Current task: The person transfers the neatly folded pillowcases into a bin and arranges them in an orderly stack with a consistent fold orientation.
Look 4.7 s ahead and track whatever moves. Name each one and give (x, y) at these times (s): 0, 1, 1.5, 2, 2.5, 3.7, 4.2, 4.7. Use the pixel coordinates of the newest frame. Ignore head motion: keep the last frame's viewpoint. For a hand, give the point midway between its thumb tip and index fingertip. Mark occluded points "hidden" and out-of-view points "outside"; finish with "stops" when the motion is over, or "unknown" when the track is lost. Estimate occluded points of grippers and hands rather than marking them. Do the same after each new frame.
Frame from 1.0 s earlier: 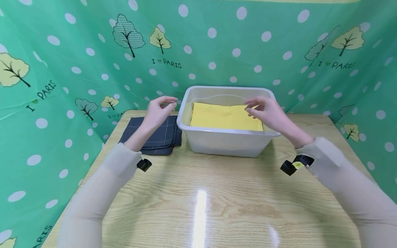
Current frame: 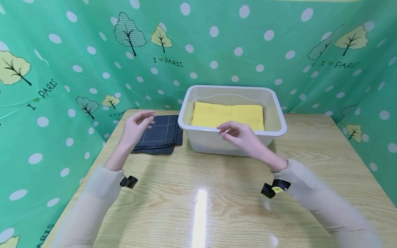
left hand: (150, 113) (132, 127) (128, 129) (123, 129) (121, 131) (123, 134) (122, 140) (121, 146)
right hand: (218, 133) (193, 152) (183, 153) (176, 146) (175, 141) (170, 136) (171, 137) (168, 142)

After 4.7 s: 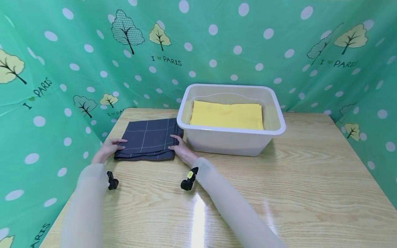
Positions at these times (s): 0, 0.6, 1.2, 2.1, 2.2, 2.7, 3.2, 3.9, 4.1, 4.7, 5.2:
dark grey checked folded pillowcase: (149, 139) (149, 144) (147, 148) (142, 150) (142, 150) (137, 146) (141, 139) (159, 131) (166, 129) (186, 121) (202, 117)
left hand: (120, 145) (121, 150) (118, 150) (110, 153) (109, 153) (100, 151) (101, 146) (120, 137) (127, 134) (148, 124) (165, 117)
right hand: (167, 141) (168, 143) (167, 145) (163, 146) (162, 146) (160, 143) (165, 136) (187, 130) (194, 129) (215, 124) (232, 119)

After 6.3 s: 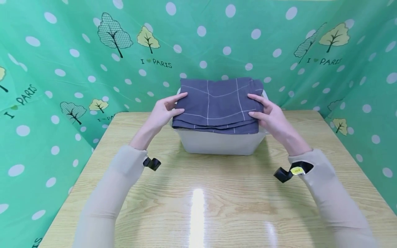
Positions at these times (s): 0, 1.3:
left hand: (183, 100) (192, 100)

